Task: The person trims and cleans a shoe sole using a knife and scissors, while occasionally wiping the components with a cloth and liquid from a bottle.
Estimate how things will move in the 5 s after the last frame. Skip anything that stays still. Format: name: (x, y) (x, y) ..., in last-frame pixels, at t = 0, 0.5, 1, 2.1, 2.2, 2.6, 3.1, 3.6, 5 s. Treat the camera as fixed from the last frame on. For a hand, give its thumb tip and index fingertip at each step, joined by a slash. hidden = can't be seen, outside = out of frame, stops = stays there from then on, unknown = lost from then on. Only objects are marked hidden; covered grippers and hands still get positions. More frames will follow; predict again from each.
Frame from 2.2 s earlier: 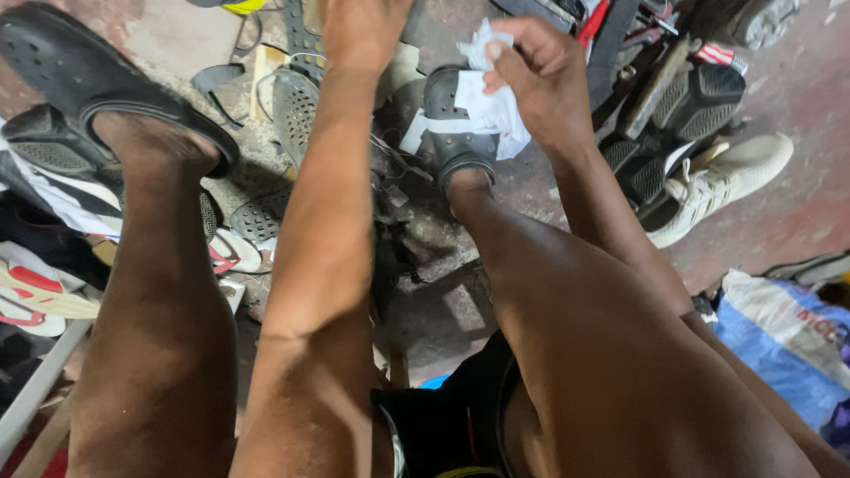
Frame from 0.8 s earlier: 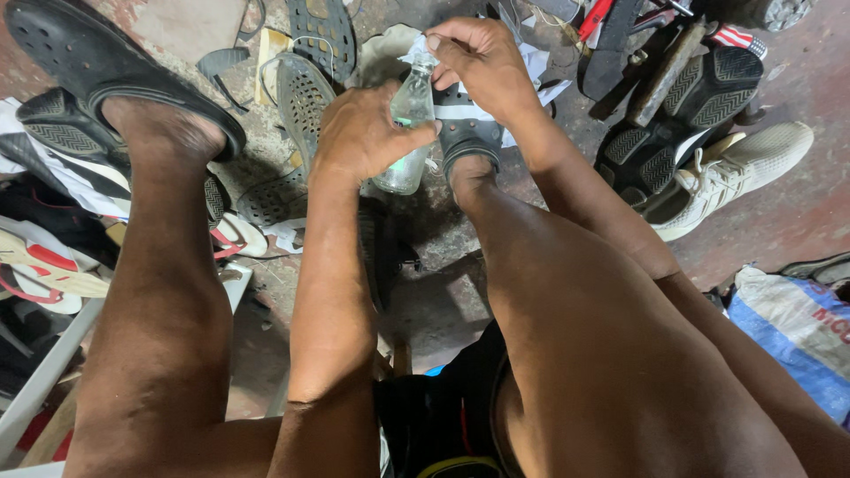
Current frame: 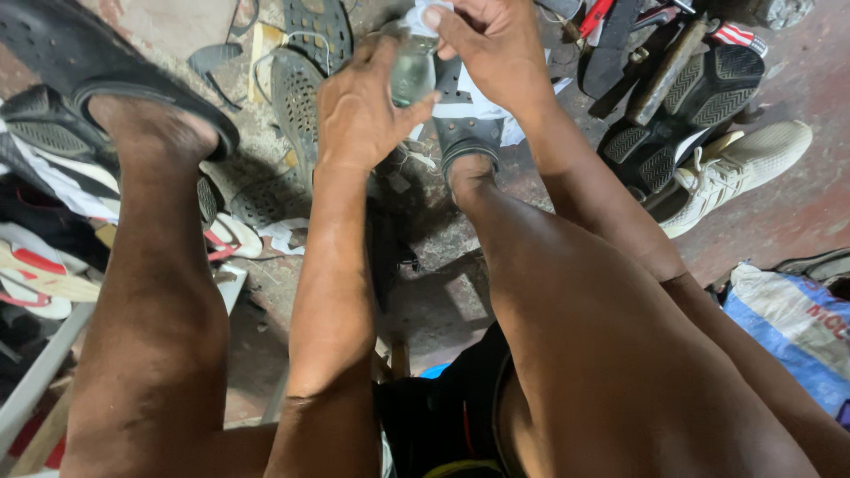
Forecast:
small white wiping cloth: (426, 17) (478, 36) (467, 55) (319, 84) (322, 84) (327, 102) (320, 85) (336, 120) (321, 100)
shoe with gray perforated sole: (297, 101) (297, 101) hidden (322, 124) (329, 132) (289, 79) (291, 62) (288, 90) (275, 70)
right hand: (438, 14)/(430, 11) (487, 26)/(478, 19) (472, 48)/(468, 39) (320, 85)/(318, 67) (315, 83)/(313, 67) (337, 99)/(330, 90) (331, 74)/(315, 64) (343, 103)/(333, 84) (329, 92)/(320, 81)

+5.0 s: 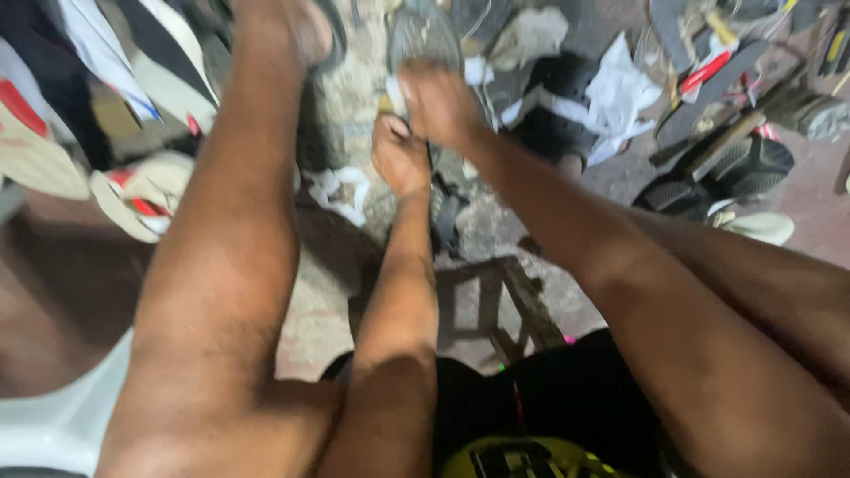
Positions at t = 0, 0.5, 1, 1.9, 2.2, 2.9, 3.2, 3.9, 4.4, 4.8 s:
small white wiping cloth: (396, 93) (388, 61) (406, 68) (434, 80) (441, 50) (394, 32) (383, 49) (425, 114) (442, 65) (426, 35)
shoe with gray perforated sole: (425, 46) (433, 114) (418, 73) (419, 61) (421, 60) (411, 90) (421, 62) (426, 55) (420, 80) (414, 73)
right hand: (407, 90)/(405, 76) (398, 56)/(398, 46) (432, 33)/(437, 25) (452, 54)/(456, 45) (448, 50)/(453, 34) (403, 27)/(403, 12) (400, 77)/(398, 54) (439, 103)/(438, 103) (455, 59)/(456, 58) (434, 32)/(440, 25)

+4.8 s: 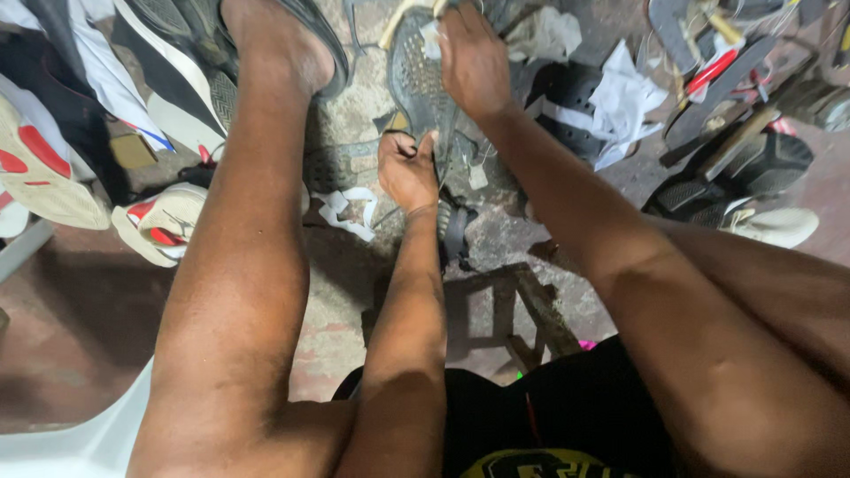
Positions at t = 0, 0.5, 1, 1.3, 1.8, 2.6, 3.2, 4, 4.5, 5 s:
small white wiping cloth: (432, 39) (387, 60) (414, 110) (443, 113) (435, 30) (429, 30) (423, 45) (416, 31) (454, 109) (535, 151)
shoe with gray perforated sole: (420, 77) (418, 109) (438, 44) (437, 56) (416, 73) (414, 74) (416, 69) (416, 79) (432, 52) (438, 74)
left hand: (434, 137)/(411, 151) (434, 138)/(412, 154) (433, 123)/(416, 137) (439, 127)/(416, 140) (437, 132)/(415, 146) (436, 129)/(414, 146) (438, 126)/(416, 140) (436, 128)/(413, 143) (436, 122)/(414, 133) (442, 87)/(401, 71)
right hand: (440, 35)/(446, 28) (398, 59)/(391, 46) (435, 113)/(431, 101) (463, 107)/(466, 98) (444, 28)/(447, 13) (439, 58)/(441, 43) (433, 79)/(431, 64) (432, 41)/(432, 24) (455, 106)/(467, 82) (527, 153)/(504, 101)

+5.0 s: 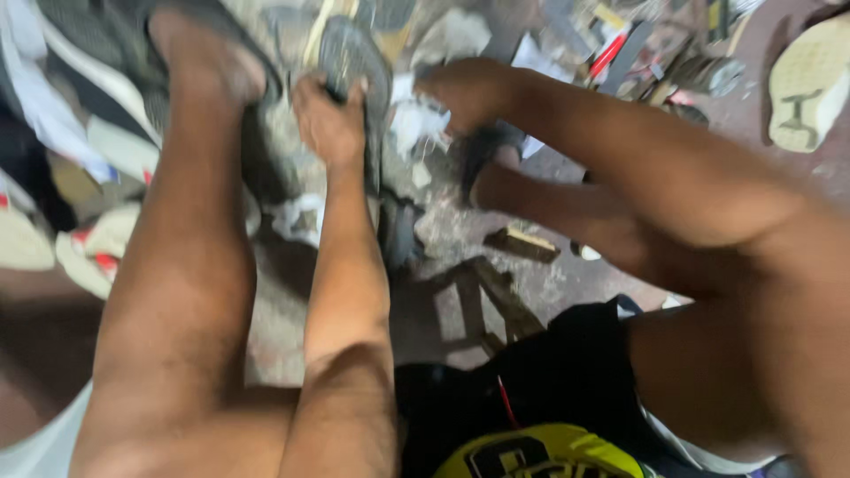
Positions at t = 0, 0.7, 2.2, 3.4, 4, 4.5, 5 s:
shoe with gray perforated sole: (355, 73) (361, 115) (385, 29) (353, 75) (412, 64) (436, 78) (368, 118)
large metal scissors: hidden hidden (566, 44) outside (530, 114) (501, 147) (473, 94)
larger white fabric scrap: (538, 64) (538, 64) (538, 64) (701, 92) (415, 51) (567, 27) (567, 27)
left hand: (361, 84)/(320, 75) (355, 104)/(336, 94) (351, 44)/(338, 26) (323, 92)/(315, 44) (422, 133)/(413, 81) (432, 98)/(437, 78) (318, 94)/(344, 84)
right hand: (453, 134)/(422, 90) (558, 137)/(554, 134) (549, 67)/(555, 62) outside (526, 105)/(506, 127) (461, 145)/(458, 154) (610, 211)/(506, 148)

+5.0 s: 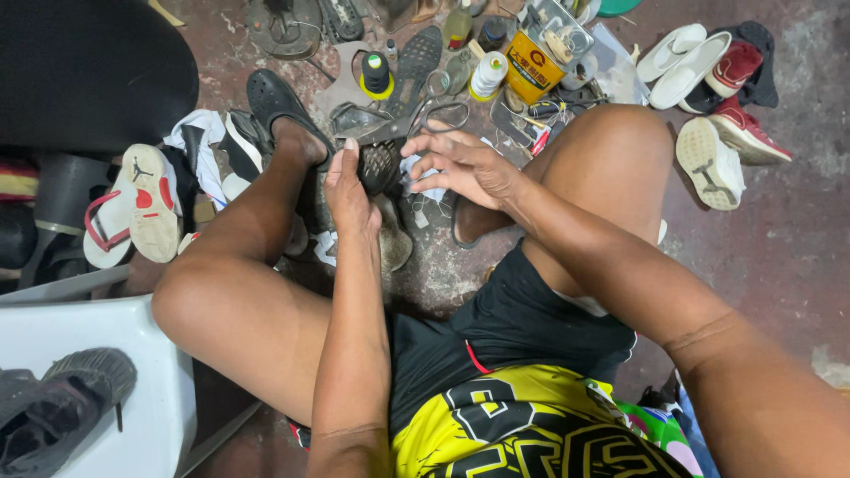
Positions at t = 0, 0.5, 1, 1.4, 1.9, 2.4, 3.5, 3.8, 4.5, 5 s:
shoe with gray perforated sole: (372, 157) (359, 149) (365, 141) (388, 156) (571, 182) (547, 173) (533, 177) stops
large metal scissors: (405, 126) (387, 139) (408, 128) (594, 74) outside (636, 165) (585, 159) (586, 176) (581, 153) (587, 148)
left hand: (350, 143)/(362, 141) (331, 140)/(341, 150) (344, 140)/(352, 142) (368, 187)/(362, 162) (549, 185)/(558, 124) (575, 142)/(572, 91) (570, 130)/(567, 100) (572, 130)/(564, 107) (569, 128)/(566, 107) (566, 124)/(565, 111)
right hand: (442, 138)/(413, 136) (451, 141)/(409, 146) (423, 127)/(405, 132) (651, 51)/(579, 76) outside (632, 180)/(656, 161) (585, 180)/(594, 158) (584, 188)/(592, 165) (577, 175)/(585, 151) (583, 167)/(598, 145)

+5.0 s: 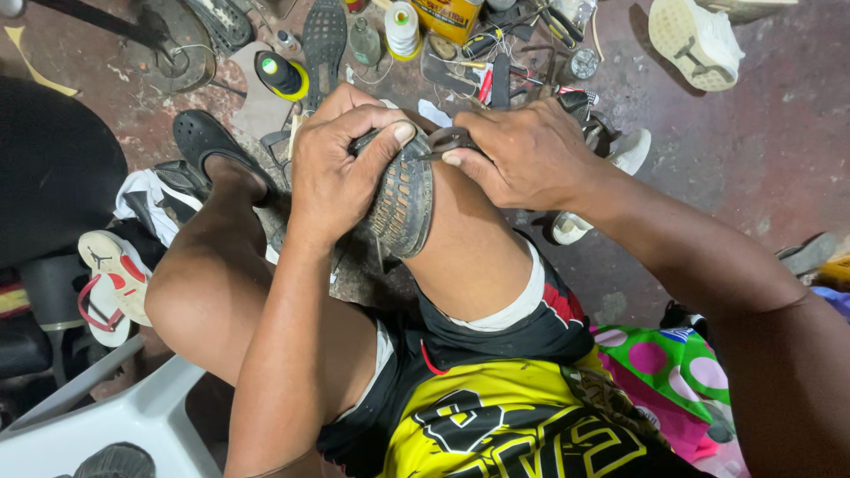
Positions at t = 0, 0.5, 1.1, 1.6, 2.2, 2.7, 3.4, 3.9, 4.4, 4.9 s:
shoe with gray perforated sole: (400, 194) (399, 191) (403, 195) (402, 196) (403, 196) (414, 183) (411, 192) (404, 189) stops
large metal scissors: (452, 139) (452, 141) (453, 163) (452, 195) (454, 197) (464, 185) (469, 163) (466, 175) (462, 182) (464, 169)
left hand: (407, 133)/(404, 118) (406, 129)/(400, 117) (409, 124)/(398, 112) (412, 128)/(401, 116) (414, 131)/(402, 118) (433, 90)/(417, 89) (424, 102)/(411, 99) stops
right hand: (453, 161)/(464, 131) (455, 165)/(464, 135) (459, 185)/(463, 154) (460, 206)/(463, 175) (469, 210)/(463, 180) (466, 201)/(472, 181) (467, 186)/(481, 165) (467, 192)/(473, 167) (466, 200)/(465, 170) (460, 186)/(473, 161)

